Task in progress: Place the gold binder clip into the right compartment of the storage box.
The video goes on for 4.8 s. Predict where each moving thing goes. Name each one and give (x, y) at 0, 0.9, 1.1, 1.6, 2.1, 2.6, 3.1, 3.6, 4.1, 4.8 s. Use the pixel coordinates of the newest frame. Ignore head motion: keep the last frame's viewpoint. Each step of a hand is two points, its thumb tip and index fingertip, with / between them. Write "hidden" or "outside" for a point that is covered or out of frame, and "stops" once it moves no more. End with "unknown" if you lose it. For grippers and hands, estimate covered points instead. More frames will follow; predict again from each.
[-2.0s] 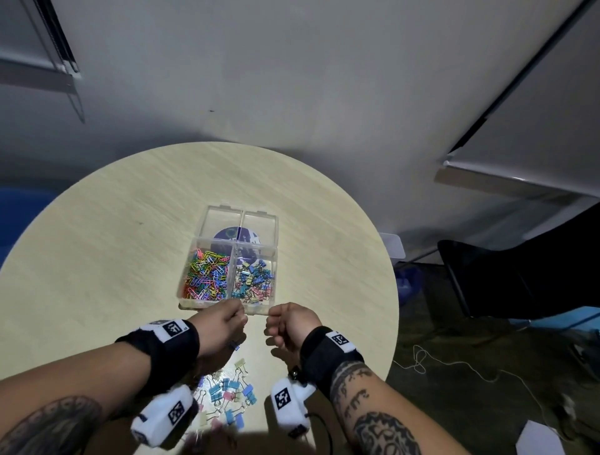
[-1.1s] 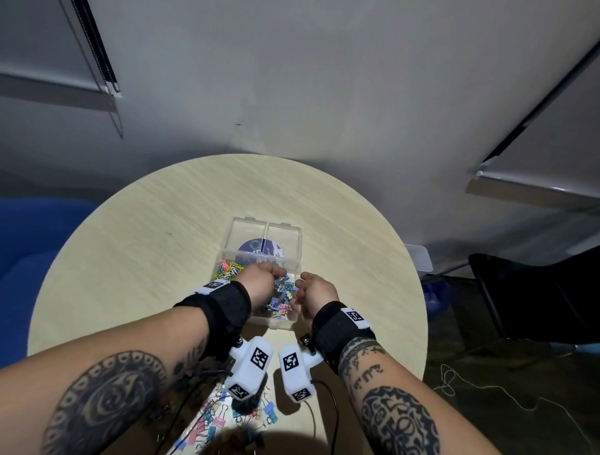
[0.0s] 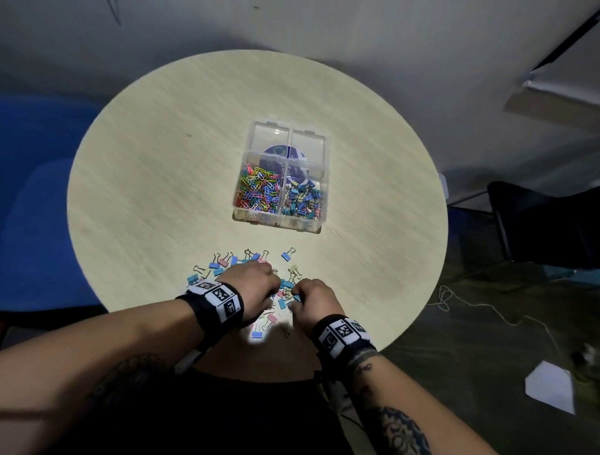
teal binder clip: hidden (234, 274) (236, 268) (243, 253) (249, 238) hidden hidden hidden hidden hidden
bunch of teal and pink binder clips: hidden hidden hidden (303, 276) (323, 258) (319, 200) hidden hidden hidden hidden
left hand: (274, 298)/(276, 289) (237, 262)/(248, 269) (230, 268)/(229, 276) (238, 287)/(230, 292) (252, 234)/(257, 229) (302, 175)/(305, 180) (265, 194)/(280, 190) (181, 273)/(196, 263) (192, 300)/(189, 278) (191, 263)/(193, 267)
right hand: (293, 301)/(292, 293) (281, 296)/(280, 290) (282, 297)/(286, 301) (307, 270)/(304, 275) (314, 244)/(309, 240) (326, 195)/(320, 184) (322, 211)/(315, 197) (243, 269)/(229, 266) (215, 288)/(198, 276) (244, 256)/(239, 257)

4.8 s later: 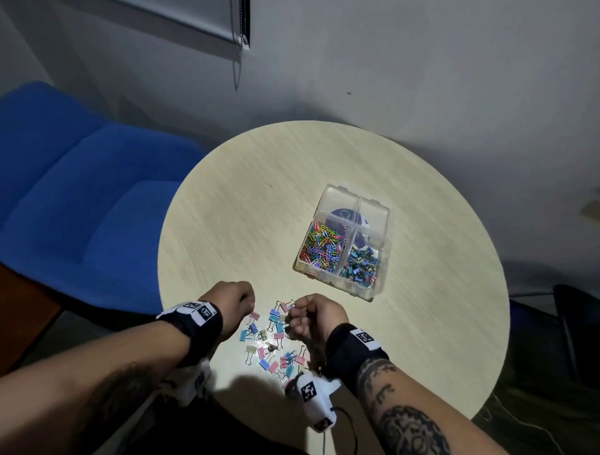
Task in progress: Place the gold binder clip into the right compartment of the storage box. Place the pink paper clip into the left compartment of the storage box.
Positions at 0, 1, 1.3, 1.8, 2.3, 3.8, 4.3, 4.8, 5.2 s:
bunch of small binder clips: hidden (318, 320) (350, 323) hidden hidden hidden hidden hidden hidden
teal binder clip: hidden hidden hidden hidden hidden (320, 325) (337, 322) (362, 345) (370, 338)
left hand: (249, 301)/(250, 306) (257, 343)/(254, 334) (277, 329)/(266, 325) (334, 276)/(340, 280) (376, 232)/(377, 236) (300, 301)/(298, 306) (303, 283)/(309, 294) (303, 316)/(308, 302) (301, 291)/(305, 297)
right hand: (300, 308)/(296, 308) (316, 316)/(308, 320) (341, 314)/(339, 313) (379, 299)/(372, 295) (399, 249)/(390, 245) (327, 327)/(330, 322) (341, 323)/(335, 309) (351, 318)/(348, 326) (358, 314)/(355, 318)

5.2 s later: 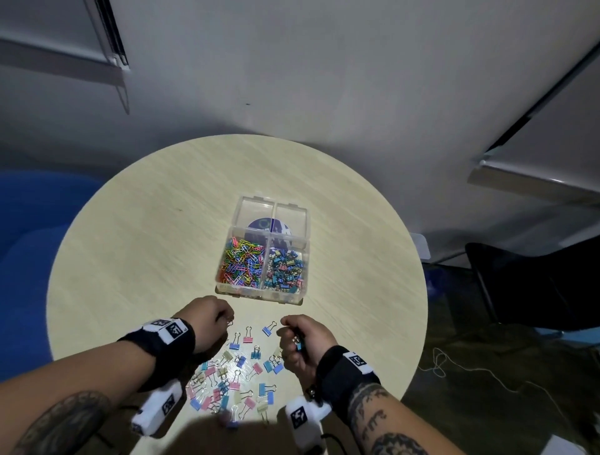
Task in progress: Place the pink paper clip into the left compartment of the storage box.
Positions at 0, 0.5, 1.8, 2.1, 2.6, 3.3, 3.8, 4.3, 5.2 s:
bunch of teal binder clips: hidden hidden hidden hidden hidden hidden hidden (225, 345) (259, 334)
left hand: (223, 315)/(230, 320) (271, 266)/(268, 274) (202, 383)/(206, 367) (189, 421)/(199, 387) (203, 367)/(200, 375) (231, 372)/(219, 366) (226, 352)/(221, 355) (215, 345)/(215, 353) (255, 316)/(254, 335)
right hand: (282, 324)/(283, 328) (306, 310)/(298, 300) (232, 407)/(240, 382) (227, 417)/(225, 401) (256, 357)/(248, 360) (274, 375)/(274, 379) (263, 377)/(271, 372) (271, 362)/(267, 374) (260, 320)/(265, 338)

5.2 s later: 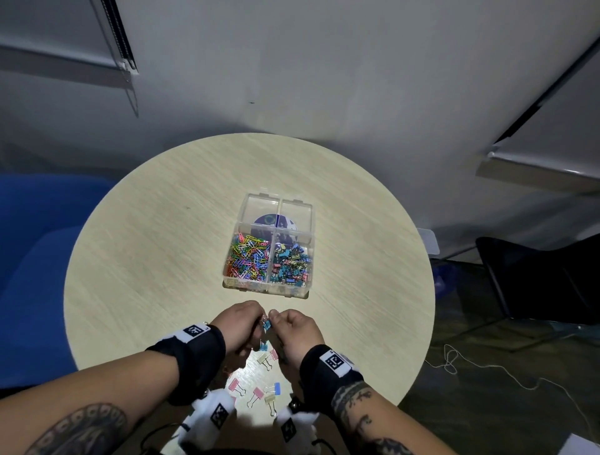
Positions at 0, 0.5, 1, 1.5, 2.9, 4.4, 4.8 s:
bunch of blue binder clips: hidden hidden hidden hidden hidden (263, 335) (274, 313)
left hand: (262, 307)/(260, 326) (285, 278)/(287, 281) (295, 235)/(299, 240) (241, 287)/(241, 292) (192, 321)/(200, 320) (253, 338)/(249, 324) (249, 316)/(247, 317)
right hand: (267, 311)/(271, 329) (310, 285)/(308, 293) (312, 260)/(307, 250) (275, 310)/(266, 310) (271, 314)/(266, 314) (267, 337)/(261, 328) (273, 313)/(271, 319)

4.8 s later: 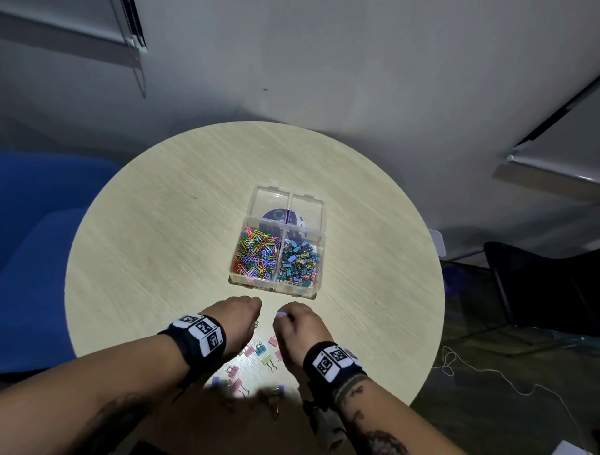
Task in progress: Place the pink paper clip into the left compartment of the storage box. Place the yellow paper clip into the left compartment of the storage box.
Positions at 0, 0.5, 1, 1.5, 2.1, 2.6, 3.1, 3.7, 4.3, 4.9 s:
bunch of blue binder clips: (281, 314) (326, 281) hidden hidden hidden hidden hidden hidden hidden hidden
left hand: (255, 315)/(253, 317) (292, 263)/(295, 267) (293, 262)/(299, 238) (261, 289)/(271, 287) (261, 353)/(261, 340) (261, 343)/(259, 335) (269, 361)/(275, 349) (269, 359)/(267, 354) (267, 350)/(259, 348) (295, 254)/(305, 252)
right hand: (280, 314)/(278, 320) (328, 275)/(320, 275) (326, 253)/(320, 245) (310, 329)/(299, 329) (285, 356)/(280, 350) (317, 356)/(316, 356) (290, 362)/(284, 345) (307, 362)/(315, 357) (314, 347)/(310, 335) (327, 263)/(322, 251)

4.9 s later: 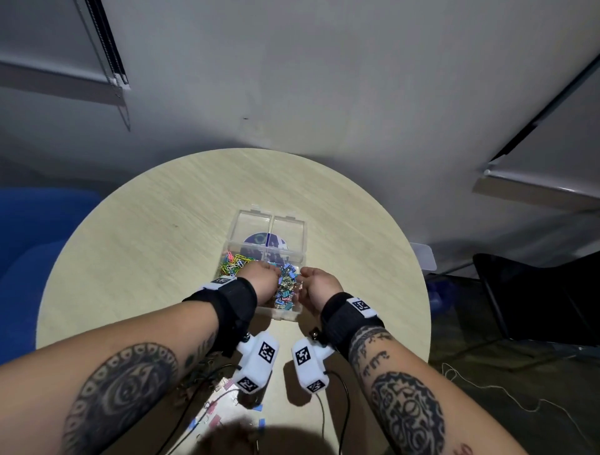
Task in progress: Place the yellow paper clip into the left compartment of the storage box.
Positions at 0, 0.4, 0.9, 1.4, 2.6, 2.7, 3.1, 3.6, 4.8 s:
bunch of gold and teal binder clips: hidden hidden hidden hidden (175, 371) (173, 372) (162, 374) (213, 326) hidden
teal binder clip: hidden hidden hidden hidden (209, 377) (209, 377) (212, 376) (283, 332) hidden
left hand: (272, 280)/(283, 277) (269, 288)/(286, 279) (186, 341)/(194, 340) (169, 400)/(171, 373) (171, 359)/(172, 369) (171, 358)/(170, 367) (164, 359)/(169, 365) (220, 317)/(227, 319) (251, 307)/(260, 305)
right hand: (305, 287)/(301, 275) (303, 302)/(295, 285) (245, 361)/(233, 364) (210, 369)/(199, 360) (213, 364)/(223, 368) (206, 382)/(218, 370) (214, 377)/(220, 372) (280, 329)/(276, 331) (287, 317)/(280, 313)

